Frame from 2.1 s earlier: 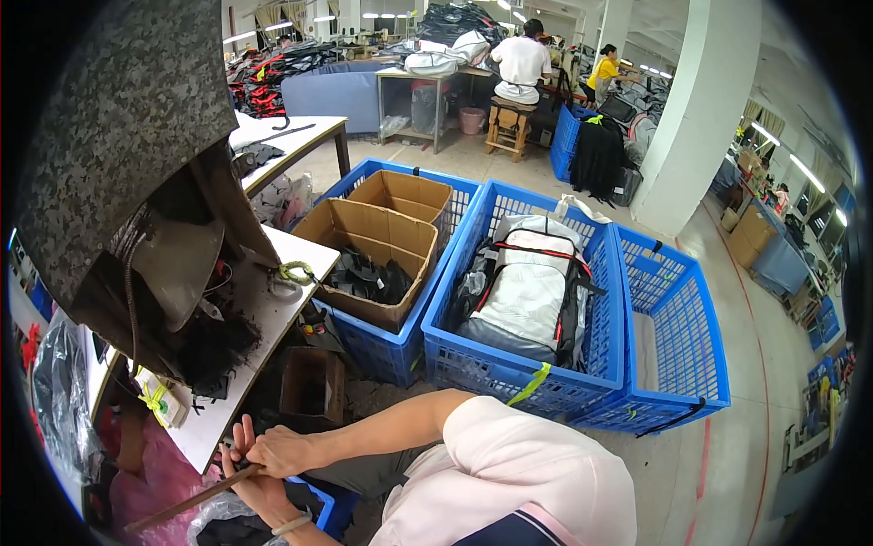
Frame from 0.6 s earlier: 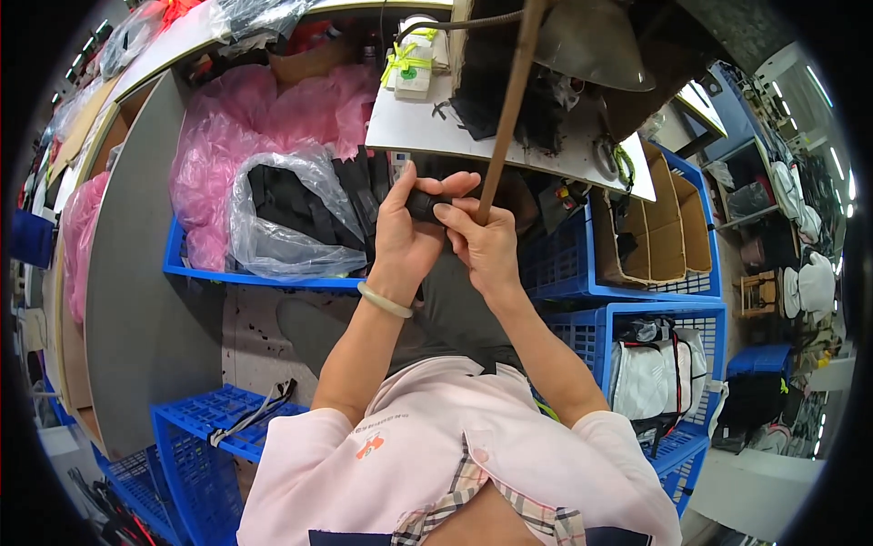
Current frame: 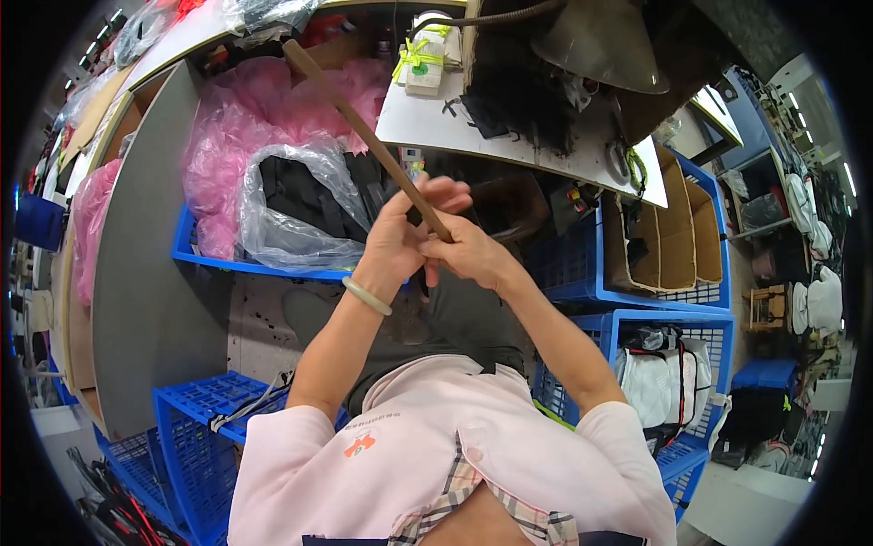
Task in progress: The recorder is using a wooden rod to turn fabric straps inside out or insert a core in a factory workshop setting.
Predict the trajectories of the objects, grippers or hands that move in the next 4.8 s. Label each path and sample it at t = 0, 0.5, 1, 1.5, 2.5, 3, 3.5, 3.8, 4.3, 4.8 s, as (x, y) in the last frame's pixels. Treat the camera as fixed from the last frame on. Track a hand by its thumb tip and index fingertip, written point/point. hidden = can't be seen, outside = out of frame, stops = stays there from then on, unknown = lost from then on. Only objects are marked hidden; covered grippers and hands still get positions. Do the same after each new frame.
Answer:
wooden rod: (371, 143) (311, 230) (421, 199) (416, 225) (389, 182) (372, 167) (394, 174) (401, 180) (464, 207) (347, 117)
short black fabric sleeve: (420, 218) (424, 207) (349, 176) (324, 175) (311, 126) (327, 136) (335, 124) (358, 128) (333, 149) (378, 250)
left hand: (416, 174)/(433, 196) (423, 163)/(426, 201) (333, 144)/(357, 163) (299, 145)/(327, 166) (349, 117)/(347, 156) (367, 140)/(378, 169) (359, 132)/(389, 151) (355, 139)/(390, 142) (336, 171)/(334, 189) (358, 241)/(400, 254)
right hand: (425, 252)/(411, 241) (434, 244)/(425, 219) (480, 267)/(471, 214) (511, 288)/(495, 256) (453, 250)/(444, 217) (432, 236)/(423, 206) (448, 240)/(434, 215) (457, 251)/(435, 236) (515, 284)/(516, 279) (376, 206)/(382, 207)

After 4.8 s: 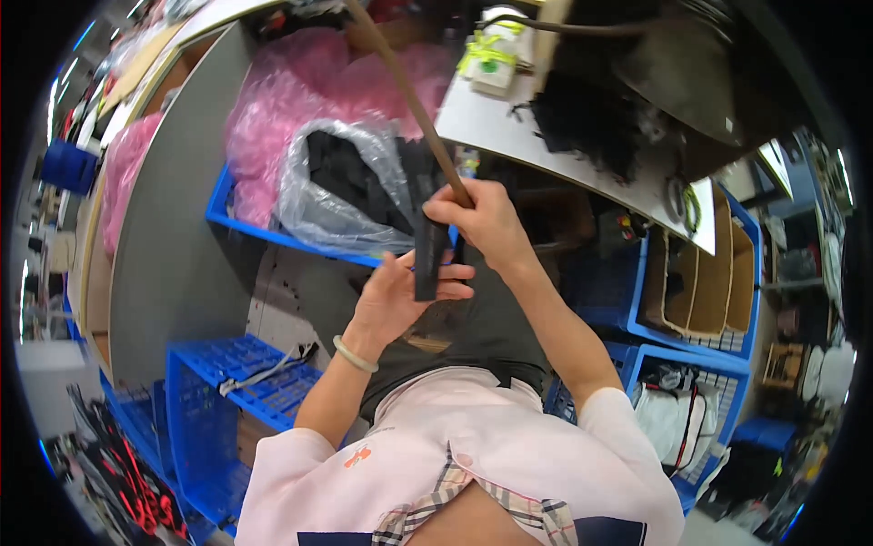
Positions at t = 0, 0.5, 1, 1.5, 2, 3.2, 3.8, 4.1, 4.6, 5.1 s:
wooden rod: (415, 109) (367, 153) (336, 145) (338, 132) (334, 141) (351, 7) (322, 152) (495, 83) (672, 169) (354, 292)
short black fabric sleeve: (428, 255) (372, 255) (343, 240) (319, 226) (312, 173) (349, 221) (338, 152) (442, 199) (440, 203) (418, 210)
long black webbing strap: hidden hidden hidden hidden (336, 169) (314, 51) (448, 224) (520, 270) (544, 306) (489, 276)
left hand: (409, 243)/(450, 263) (386, 257)/(395, 249) (348, 227)/(362, 228) (329, 210)/(334, 208) (330, 166)/(326, 168) (357, 216)/(352, 213) (387, 161)/(386, 158) (491, 226)/(480, 228) (467, 173)/(470, 184) (421, 176)/(448, 176)
right hand: (433, 209)/(439, 211) (378, 209)/(378, 215) (361, 176)/(368, 170) (352, 172)/(366, 174) (347, 188)/(362, 187) (316, 48)/(323, 46) (438, 187)/(452, 181) (487, 246)/(493, 228) (533, 235)/(535, 248) (485, 247)/(494, 247)

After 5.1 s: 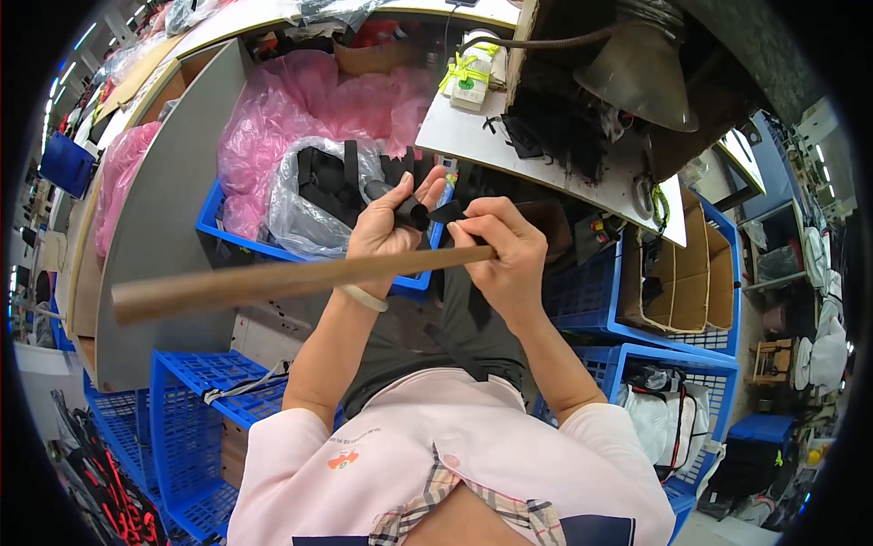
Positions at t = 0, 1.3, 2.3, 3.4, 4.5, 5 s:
wooden rod: (341, 272) (321, 228) (505, 93) (450, 82) (394, 149) (401, 157)
short black fabric sleeve: (400, 205) (386, 205) (431, 249) (424, 251) (413, 253) (405, 215)
long black webbing strap: (464, 253) (407, 221) (416, 282) (423, 258) (412, 258) (405, 220)
left hand: (403, 173)/(427, 175) (367, 149)/(382, 143) (430, 227)/(454, 261) (438, 223)/(450, 248) (414, 247)/(421, 259) (375, 201)/(365, 204)
right hand: (460, 230)/(467, 228) (405, 238)/(393, 208) (453, 203)/(445, 191) (405, 143)/(415, 150) (401, 205)/(410, 214) (418, 189)/(425, 195)

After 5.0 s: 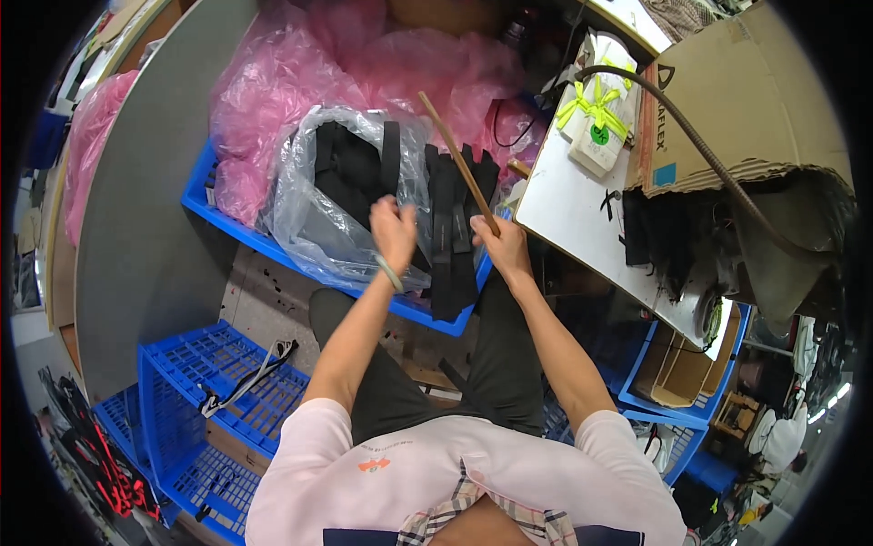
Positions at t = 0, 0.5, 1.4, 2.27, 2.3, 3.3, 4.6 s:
wooden rod: (461, 167) (431, 235) (721, 239) (519, 363) (521, 358) (631, 316) (604, 346)
short black fabric sleeve: hidden hidden (639, 310) (515, 426) (512, 425) (554, 376) (562, 390)
left hand: (413, 208)/(398, 207) (376, 209)/(361, 206) (639, 321)/(626, 325) (515, 409)/(516, 415) (513, 408)/(514, 414) (566, 354)/(549, 360) (565, 372)/(557, 380)
right hand: (477, 220)/(480, 223) (465, 300)/(466, 302) (640, 320)/(639, 324) (529, 443)/(526, 433) (526, 441)/(523, 432) (575, 389)/(579, 381) (584, 396)/(583, 387)

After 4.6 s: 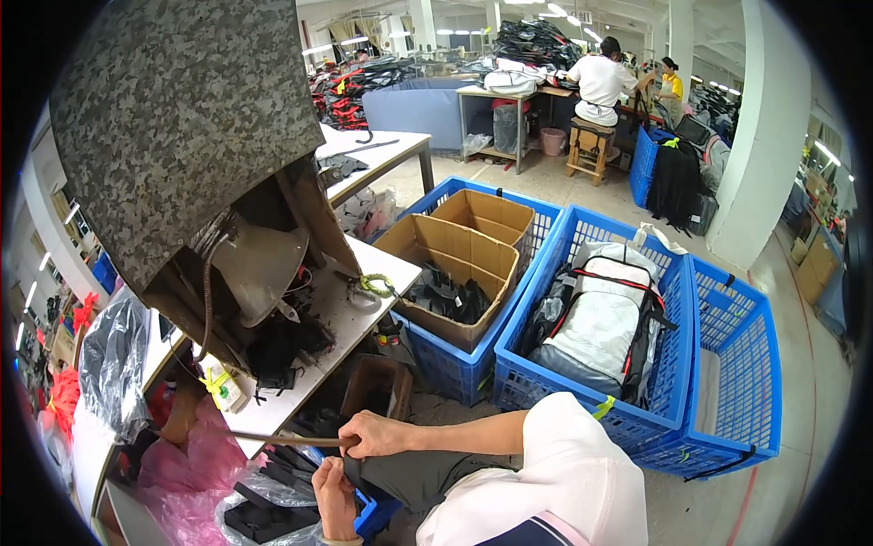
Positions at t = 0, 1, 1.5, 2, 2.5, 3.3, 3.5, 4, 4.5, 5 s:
wooden rod: (300, 441) (278, 454) (300, 419) (258, 488) (250, 501) (233, 514) (219, 512) outside (260, 470) (238, 539)
short black fabric sleeve: (351, 467) (322, 461) (344, 473) (324, 502) (321, 499) (296, 520) (298, 522) (289, 521) (293, 522) (286, 533)
left hand: (339, 461)/(345, 468) (323, 462)/(320, 460) (327, 470)/(329, 469) (308, 500)/(311, 499) (300, 497)/(304, 497) (288, 522)/(282, 522) (291, 524)/(290, 527) (283, 523)/(283, 524) (282, 530)/(285, 529) (281, 538)/(284, 536)
right hand: (354, 452)/(352, 451) (331, 448)/(330, 442) (339, 465)/(341, 462) (316, 490)/(319, 485) (307, 488)/(298, 483) (292, 515)/(292, 507) (284, 514)/(281, 506) (289, 516)/(278, 509) (284, 518)/(286, 516) (278, 530)/(279, 523)

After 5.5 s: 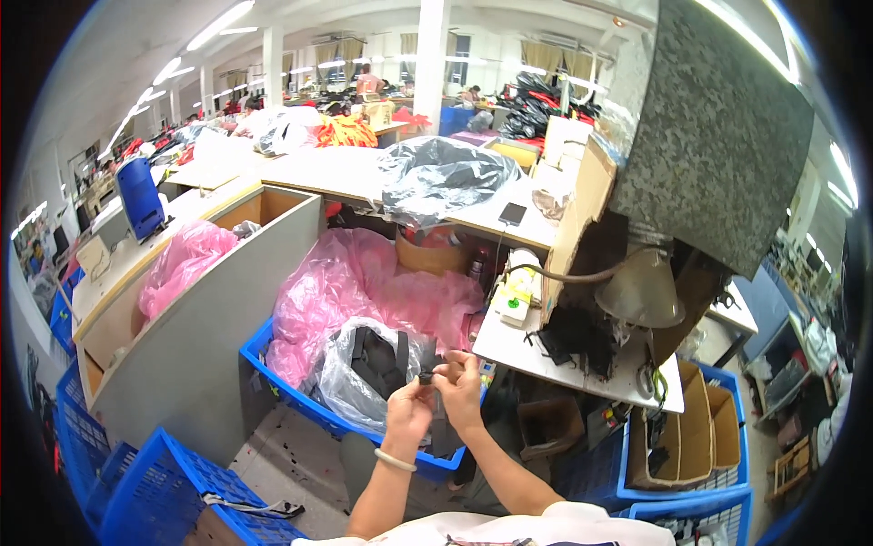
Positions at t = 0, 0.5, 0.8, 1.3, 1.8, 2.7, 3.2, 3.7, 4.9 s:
wooden rod: (439, 366) (446, 301) (445, 301) (460, 300) (478, 321) (500, 327) (518, 312) (473, 307) (407, 333)
short black fabric sleeve: (428, 388) (410, 389) (400, 388) (420, 386) (436, 388) (440, 385) (441, 384) (444, 391) (427, 397)
left hand: (413, 381)/(419, 380) (398, 379)/(400, 387) (386, 376)/(390, 387) (406, 376)/(409, 387) (421, 380)/(428, 381) (434, 386)/(445, 378) (432, 388)/(441, 375) (440, 397)/(442, 382) (426, 364)/(435, 347)
right hand: (434, 377)/(445, 359) (417, 380)/(413, 367) (408, 381)/(409, 360) (421, 383)/(423, 359) (445, 387)/(436, 368) (458, 386)/(458, 375) (472, 380)/(471, 370) (471, 377)/(476, 370) (422, 407)/(427, 426)

